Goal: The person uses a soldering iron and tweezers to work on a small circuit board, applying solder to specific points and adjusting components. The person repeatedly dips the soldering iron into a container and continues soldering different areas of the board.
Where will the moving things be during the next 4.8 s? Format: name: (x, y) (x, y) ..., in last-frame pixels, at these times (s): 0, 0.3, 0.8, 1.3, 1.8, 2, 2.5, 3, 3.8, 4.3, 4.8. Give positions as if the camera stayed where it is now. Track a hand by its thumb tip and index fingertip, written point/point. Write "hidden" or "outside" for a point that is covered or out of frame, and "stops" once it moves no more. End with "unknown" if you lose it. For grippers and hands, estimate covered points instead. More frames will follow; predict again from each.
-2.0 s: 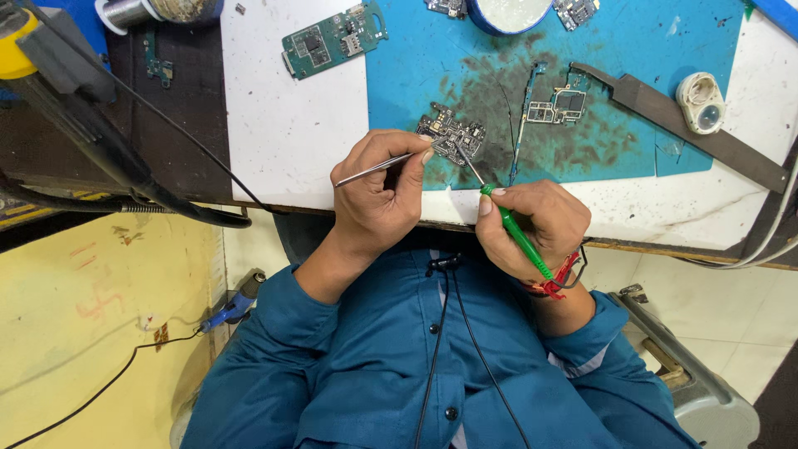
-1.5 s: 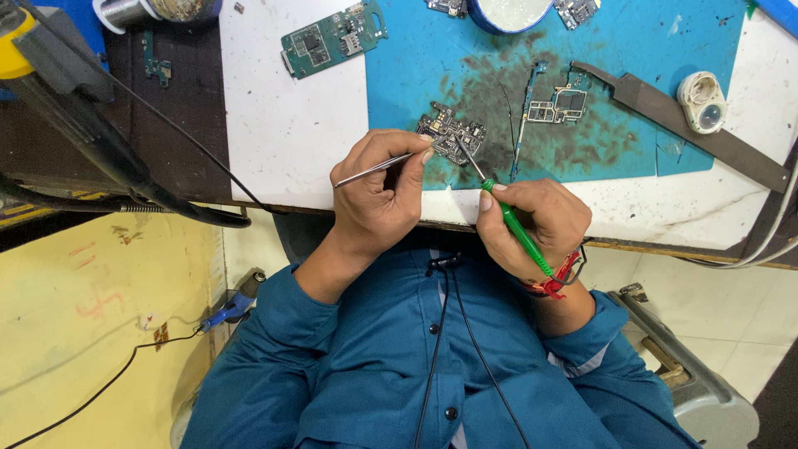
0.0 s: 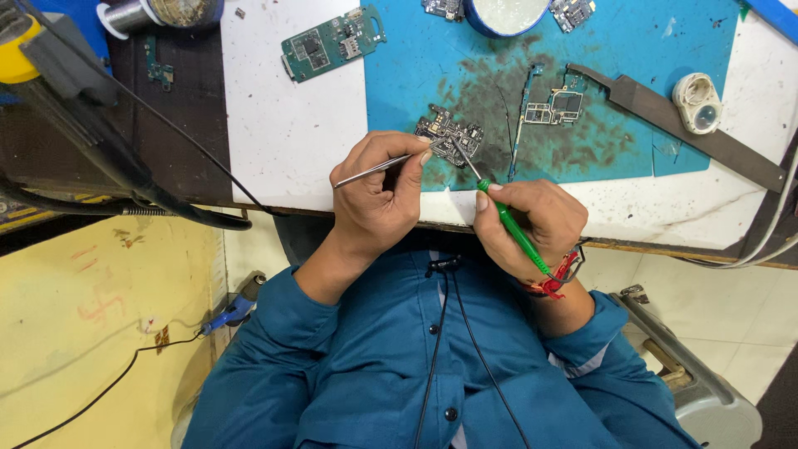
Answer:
green soldering iron: (506, 220) (505, 223) (518, 223) (494, 167) (485, 166) (488, 167) (516, 189) (518, 211) stops
metal tweezers: (383, 166) (383, 167) (376, 161) (361, 150) (359, 150) (361, 149) (361, 155) (377, 161) (376, 164) (376, 164) (378, 63)
left hand: (424, 151)/(420, 145) (425, 151)/(421, 143) (422, 145)/(418, 141) (401, 139)/(391, 127) (398, 143)/(386, 129) (403, 144)/(392, 127) (405, 149)/(398, 140) (417, 147)/(413, 138) (416, 148)/(412, 139) (416, 149)/(412, 140) (428, 66)/(426, 51)
right hand: (484, 195)/(497, 190) (482, 198)/(496, 194) (494, 195)/(507, 189) (475, 146)/(470, 120) (452, 172)/(465, 125) (443, 177)/(468, 129) (496, 184)/(513, 142) (493, 186)/(506, 184) (485, 190)/(499, 191) (489, 186)/(503, 187) (489, 185)/(502, 185)

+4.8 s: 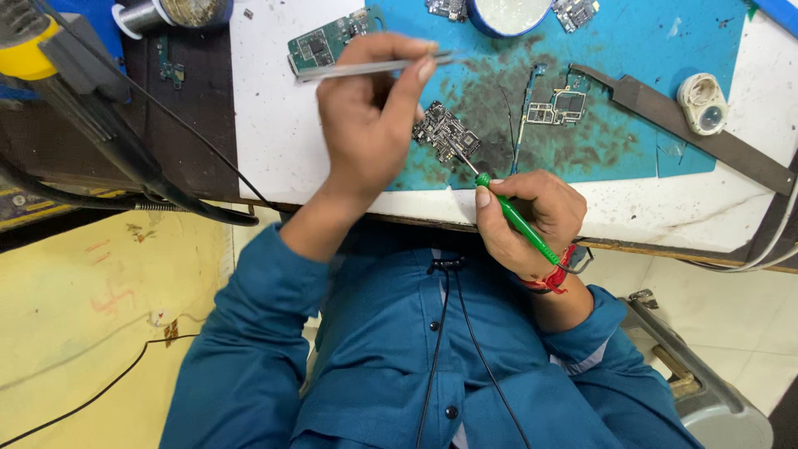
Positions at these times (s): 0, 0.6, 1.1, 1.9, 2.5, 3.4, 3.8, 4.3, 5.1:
metal tweezers: (374, 66) (423, 19) (424, 18) (356, 150) (369, 160) (365, 155) stops
left hand: (423, 68)/(420, 54) (468, 21)/(469, 7) (470, 18)/(474, 8) (402, 138)/(395, 129) (411, 145)/(407, 139) (408, 143)/(403, 139) stops

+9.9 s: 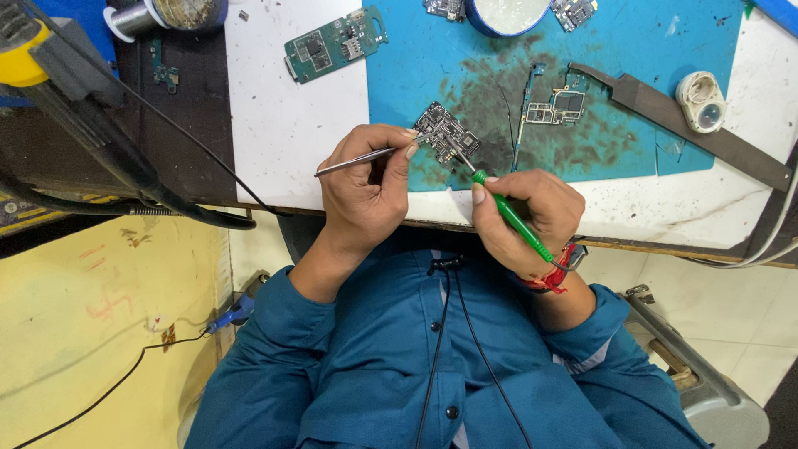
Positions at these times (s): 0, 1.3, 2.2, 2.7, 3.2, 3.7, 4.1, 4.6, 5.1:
green soldering iron: (505, 210) (506, 210) (505, 211) (521, 199) (494, 183) (482, 158) (515, 211) (511, 204) (510, 204)
left hand: (411, 143)/(407, 141) (410, 143)/(406, 141) (411, 142)/(407, 140) (409, 141)/(405, 139) (398, 146)/(389, 137) (398, 145)/(386, 136) (410, 141)/(403, 137) stops
right hand: (480, 184)/(494, 184) (481, 184)/(495, 184) (478, 188)/(492, 186) (494, 182)/(497, 168) (459, 183)/(477, 143) (441, 166)/(464, 119) (495, 191)/(503, 182) (487, 183)/(498, 179) (486, 184)/(496, 179)

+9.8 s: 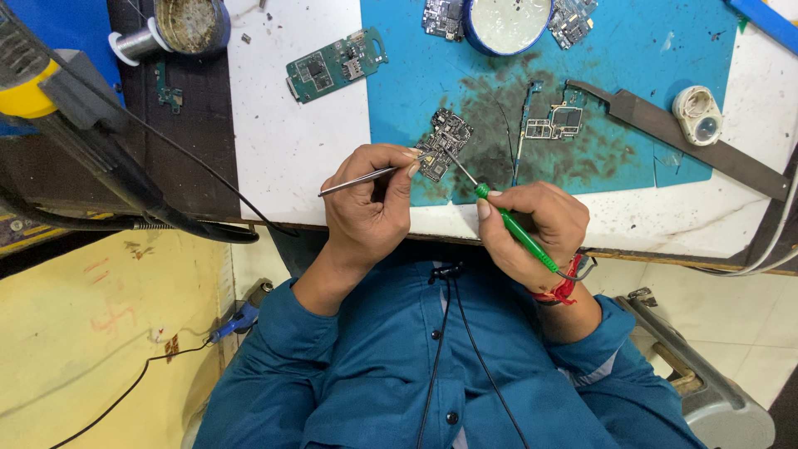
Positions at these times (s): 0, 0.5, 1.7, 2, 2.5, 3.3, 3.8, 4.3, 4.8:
green soldering iron: (507, 221) (509, 218) (507, 217) (507, 219) (505, 220) (530, 205) (461, 158) (481, 156) (515, 229)
metal tweezers: (370, 176) (370, 176) (370, 175) (371, 176) (372, 174) (373, 173) (348, 177) (353, 169) (369, 171)
left hand: (413, 162)/(406, 158) (414, 161)/(407, 157) (412, 161)/(407, 157) (414, 162)/(407, 158) (413, 162)/(408, 158) (412, 159)/(406, 155) (388, 161)/(374, 155) (391, 161)/(381, 145) (408, 159)/(403, 152)
right hand: (484, 202)/(496, 198) (488, 195)/(499, 194) (485, 197)/(494, 195) (487, 197)/(496, 196) (482, 200)/(493, 196) (505, 189)/(504, 173) (457, 175)/(441, 127) (441, 166)/(463, 121) (492, 206)/(503, 203)

